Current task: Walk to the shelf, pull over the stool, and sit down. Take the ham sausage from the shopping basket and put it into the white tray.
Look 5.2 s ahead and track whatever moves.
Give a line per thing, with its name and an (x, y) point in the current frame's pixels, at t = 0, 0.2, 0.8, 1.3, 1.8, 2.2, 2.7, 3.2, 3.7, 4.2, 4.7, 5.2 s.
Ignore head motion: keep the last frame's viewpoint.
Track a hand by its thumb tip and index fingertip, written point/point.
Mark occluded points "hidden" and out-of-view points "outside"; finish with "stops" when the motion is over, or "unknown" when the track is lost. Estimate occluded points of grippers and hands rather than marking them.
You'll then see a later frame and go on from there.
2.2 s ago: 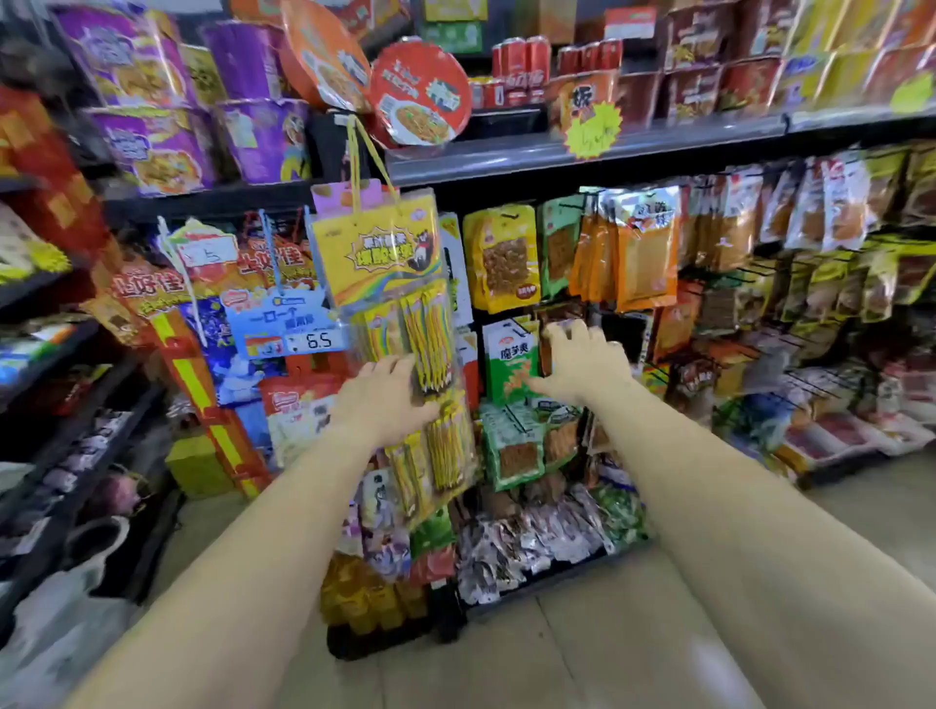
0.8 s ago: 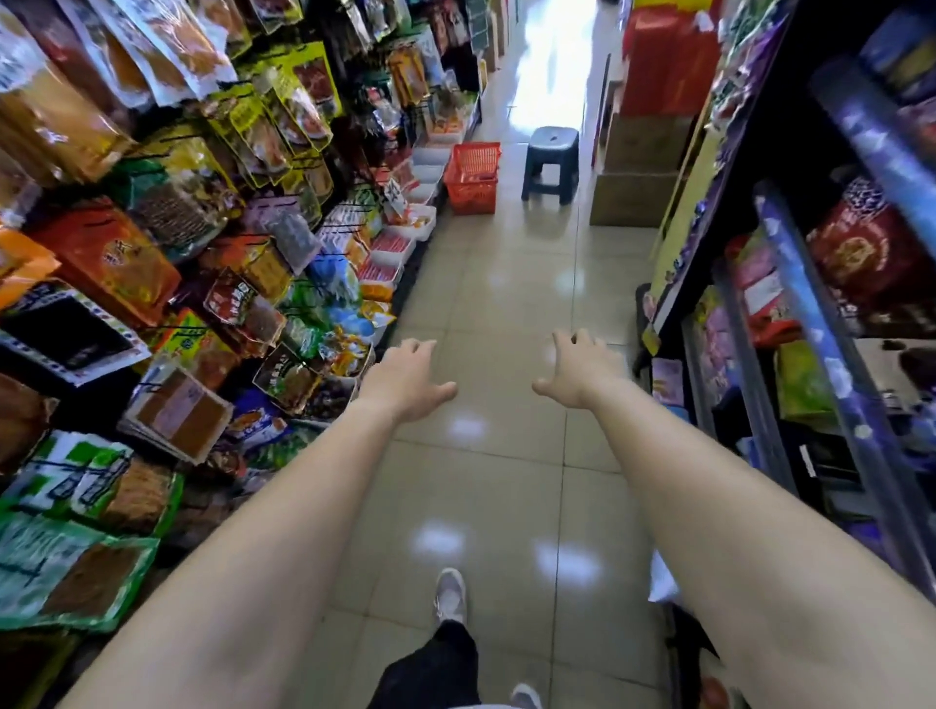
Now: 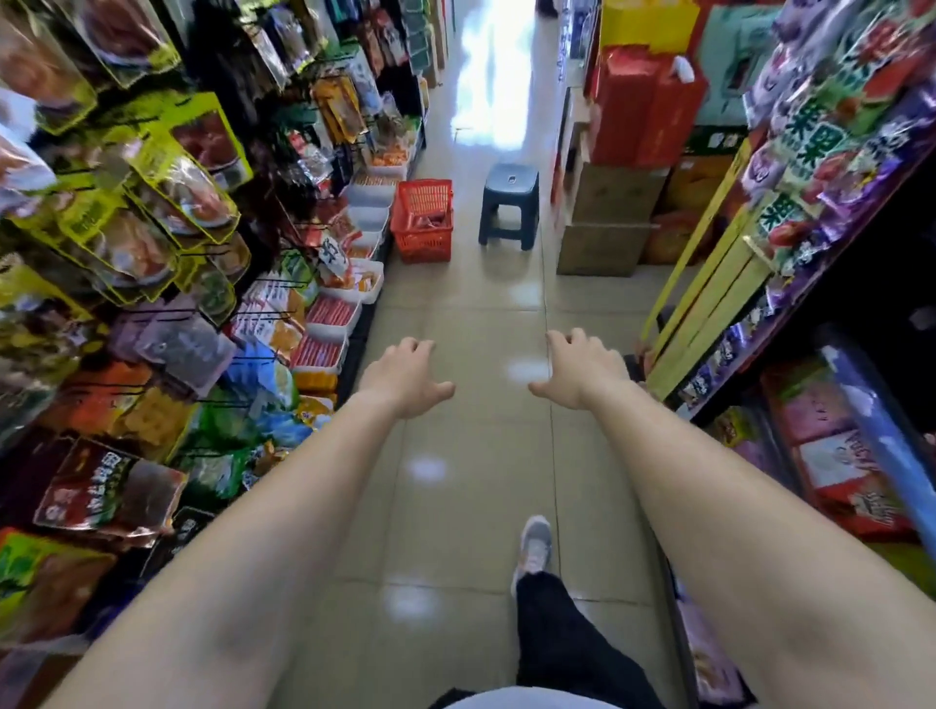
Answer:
left hand: (454, 383)/(430, 342) (465, 303)/(442, 273) (458, 176)/(440, 167) (459, 99)/(446, 97) (454, 57)/(441, 57) (431, 51)/(417, 57) (401, 43)/(388, 52) (401, 86)/(391, 99) (421, 190)/(413, 201) (424, 200)/(417, 212) (433, 233)/(420, 244) (424, 229)/(423, 242)
right hand: (529, 384)/(553, 342) (538, 301)/(558, 273) (504, 178)/(515, 163) (488, 97)/(498, 90) (482, 55)/(488, 51) (459, 43)/(463, 40) (415, 28)/(410, 24) (401, 73)/(392, 83) (424, 183)/(415, 187) (434, 199)/(422, 203) (423, 224)/(414, 225) (426, 211)/(424, 213)

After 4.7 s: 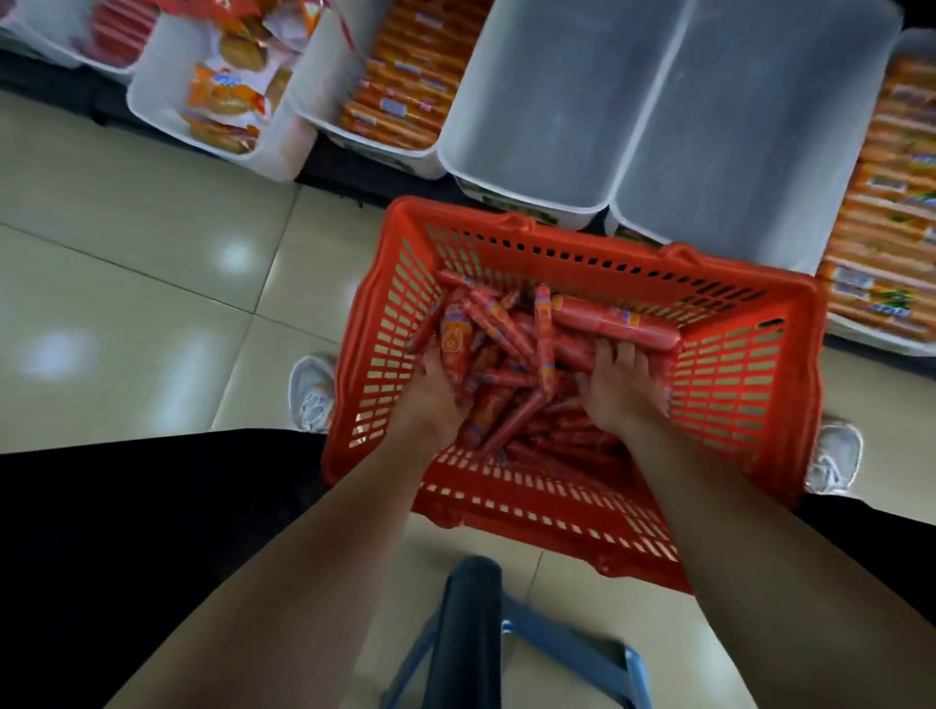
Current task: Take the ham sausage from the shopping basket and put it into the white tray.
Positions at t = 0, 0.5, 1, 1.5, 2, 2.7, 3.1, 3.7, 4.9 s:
thick red ham sausage: (455, 345) (461, 325) (489, 245) (510, 95) (545, 112) stops
thick red ham sausage: (570, 351) (603, 367) (611, 283) (619, 149) (599, 112) (585, 143) stops
thick red ham sausage: (614, 322) (614, 322) (614, 322) (614, 322) (614, 322) (614, 322) (590, 319) (580, 343) (564, 118)
thick red ham sausage: hidden hidden (456, 390) (456, 390) (456, 390) (456, 390) (456, 390) (472, 365) (509, 59)
left hand: (475, 397)/(431, 337) (481, 362)/(432, 346) (500, 306)/(469, 276) (509, 105)/(485, 78) (446, 187)/(437, 152) (488, 377)/(468, 346) (475, 400)/(449, 357) (470, 406)/(441, 367) (512, 109)/(479, 67)
right hand: (578, 374)/(604, 340) (602, 398)/(632, 390) (603, 344)/(632, 323) (612, 178)/(642, 151) (549, 168)/(559, 144) (613, 381)/(625, 345) (606, 352)/(632, 310) (565, 383)/(603, 352) (597, 197)/(602, 177)

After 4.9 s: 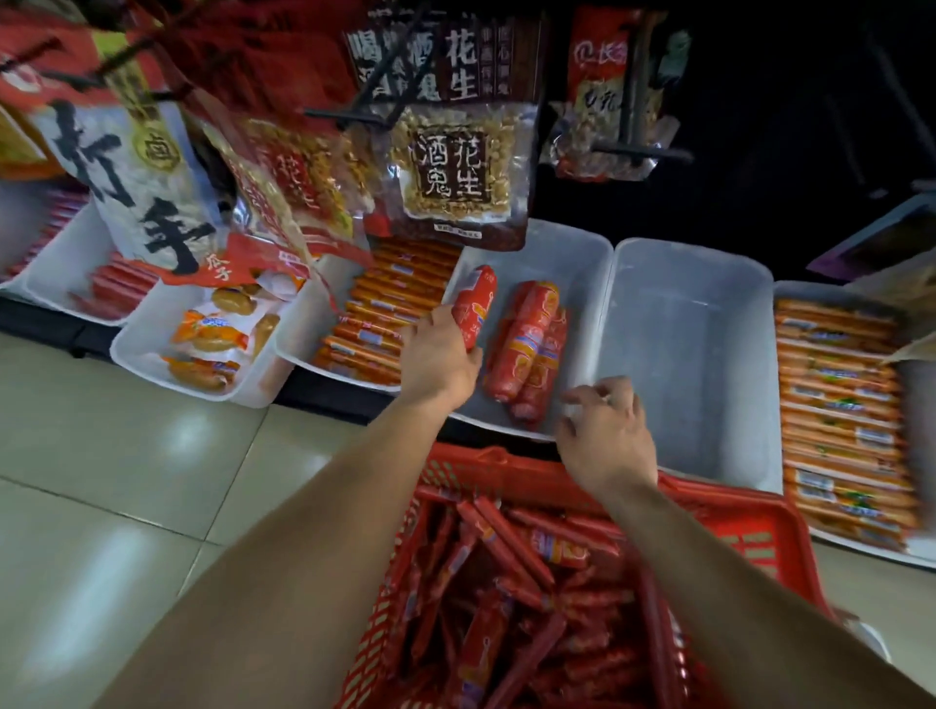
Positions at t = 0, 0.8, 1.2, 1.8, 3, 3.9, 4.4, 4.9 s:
thick red ham sausage: (471, 307) (472, 340) stops
bunch of thin red sausages: hidden hidden hidden hidden (548, 638) (531, 551) (524, 394) (534, 376)
bunch of thin red sausages: hidden hidden hidden hidden (597, 653) (710, 577) (674, 369) (647, 428)
left hand: (478, 349)/(447, 316) (476, 593)/(458, 549) (489, 638)/(462, 583) (505, 590)/(513, 532) (549, 691)/(528, 622) (569, 609)/(532, 540) (552, 418)/(525, 371) (558, 401)/(534, 364)
right hand: (565, 423)/(566, 402) (621, 570)/(612, 533) (564, 654)/(569, 591) (568, 662)/(583, 614) (596, 702)/(601, 624) (687, 598)/(698, 557) (669, 399)/(677, 364) (650, 442)/(628, 404)

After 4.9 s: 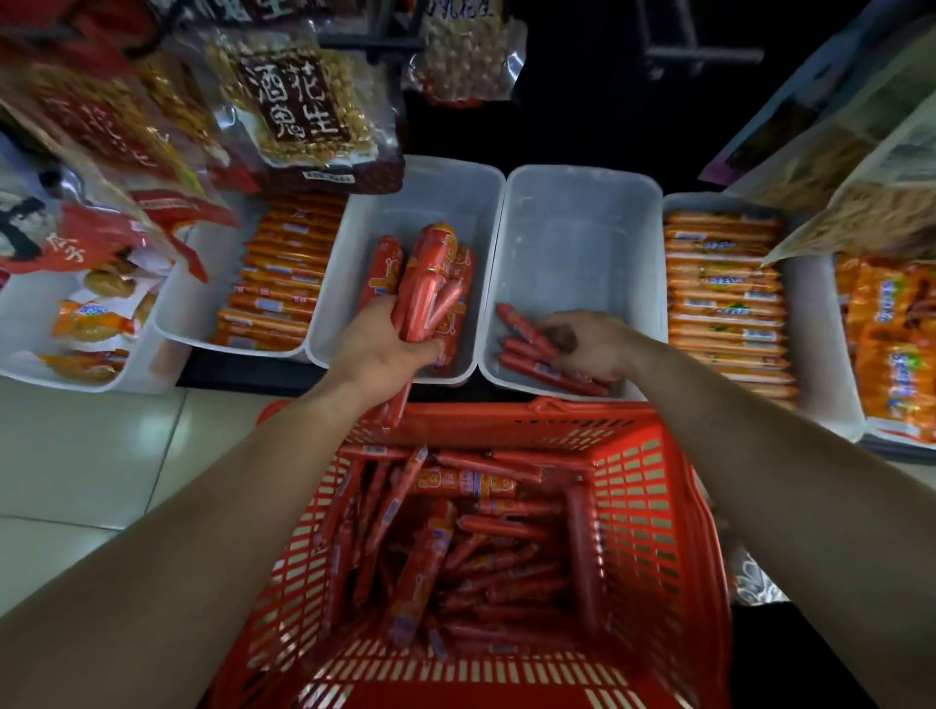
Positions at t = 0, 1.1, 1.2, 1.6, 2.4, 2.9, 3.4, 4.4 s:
thick red ham sausage: (418, 573) (418, 573) (418, 573) (418, 573) (431, 545) (388, 504) (293, 388) (367, 256)
thick red ham sausage: (584, 558) (584, 558) (584, 558) (584, 558) (547, 523) (493, 542) (490, 380) (453, 257)
bunch of thin red sausages: (418, 322) (561, 331) (555, 310) stops
bunch of thin red sausages: (544, 358) (563, 363) stops
left hand: (444, 343)/(422, 310) (561, 336)/(558, 307) (542, 352)/(538, 330) (422, 549)/(415, 524) (440, 587)/(410, 546) (385, 571)/(362, 503) (289, 461)/(270, 402) (380, 286)/(345, 252)
right hand: (551, 371)/(530, 338) (670, 363)/(664, 345) (670, 365)/(664, 347) (559, 519)/(545, 499) (543, 569)/(571, 529) (497, 604)/(504, 533) (479, 439)/(511, 371) (412, 322)/(400, 269)

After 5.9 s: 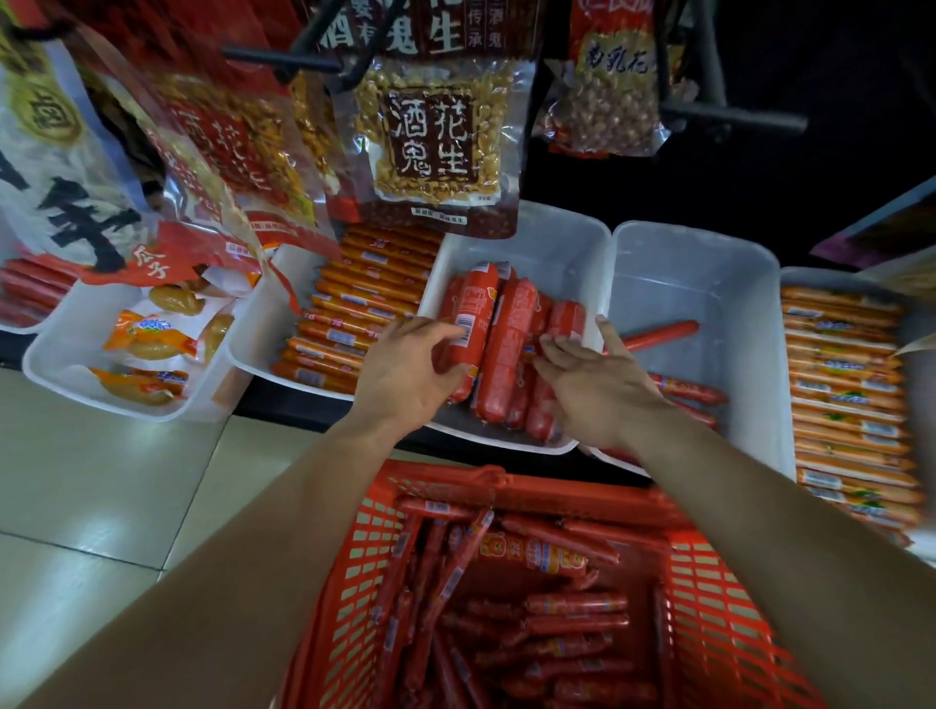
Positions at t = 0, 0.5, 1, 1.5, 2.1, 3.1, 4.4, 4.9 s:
thick red ham sausage: (469, 327) (462, 325) (455, 367) stops
thick red ham sausage: (529, 554) (529, 554) (529, 554) (529, 554) (529, 554) (512, 587) (610, 550) (610, 550)
left hand: (466, 364)/(459, 325) (462, 347)/(451, 306) (427, 330)/(421, 300) (447, 509)/(437, 482) (515, 610)/(502, 551) (502, 627)/(466, 572) outside/(472, 586) outside/(502, 592)
right hand: (544, 395)/(531, 346) (480, 292)/(492, 251) (459, 292)/(483, 290) (570, 467)/(564, 440) (590, 648)/(595, 582) (593, 643)/(598, 596) outside/(593, 590) outside/(583, 615)

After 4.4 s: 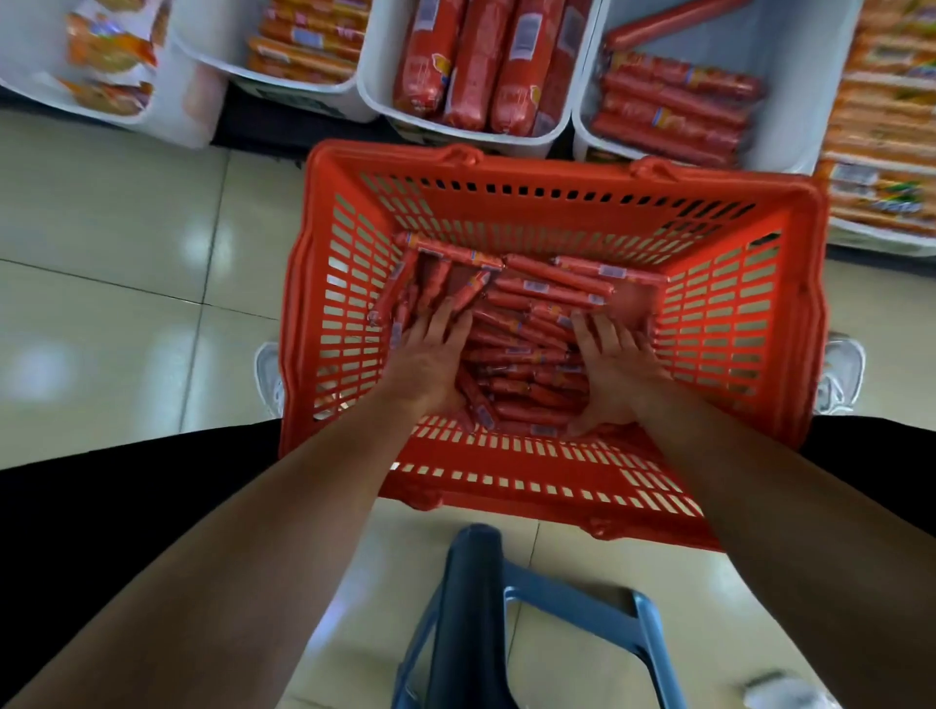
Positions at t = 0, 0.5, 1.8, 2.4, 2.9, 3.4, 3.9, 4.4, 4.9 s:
bunch of thin red sausages: hidden hidden hidden hidden (522, 331) (531, 317) (490, 304) (467, 297) (446, 275)
bunch of thin red sausages: hidden hidden hidden hidden (602, 326) (593, 336) (584, 327) (550, 334) (591, 288)
left hand: (479, 407)/(463, 304) (491, 400)/(491, 310) (501, 327)/(491, 317) (519, 385)/(504, 322) (523, 354)/(502, 322) (539, 356)/(518, 319) (512, 328)/(490, 311) (476, 331)/(459, 314) (447, 325)/(431, 302)
right hand: (563, 439)/(579, 310) (565, 433)/(568, 333) (555, 373)/(613, 322) (563, 396)/(606, 344) (570, 368)/(618, 324) (561, 391)/(606, 327) (557, 370)/(594, 320) (528, 358)/(548, 327) (554, 336)/(581, 302)

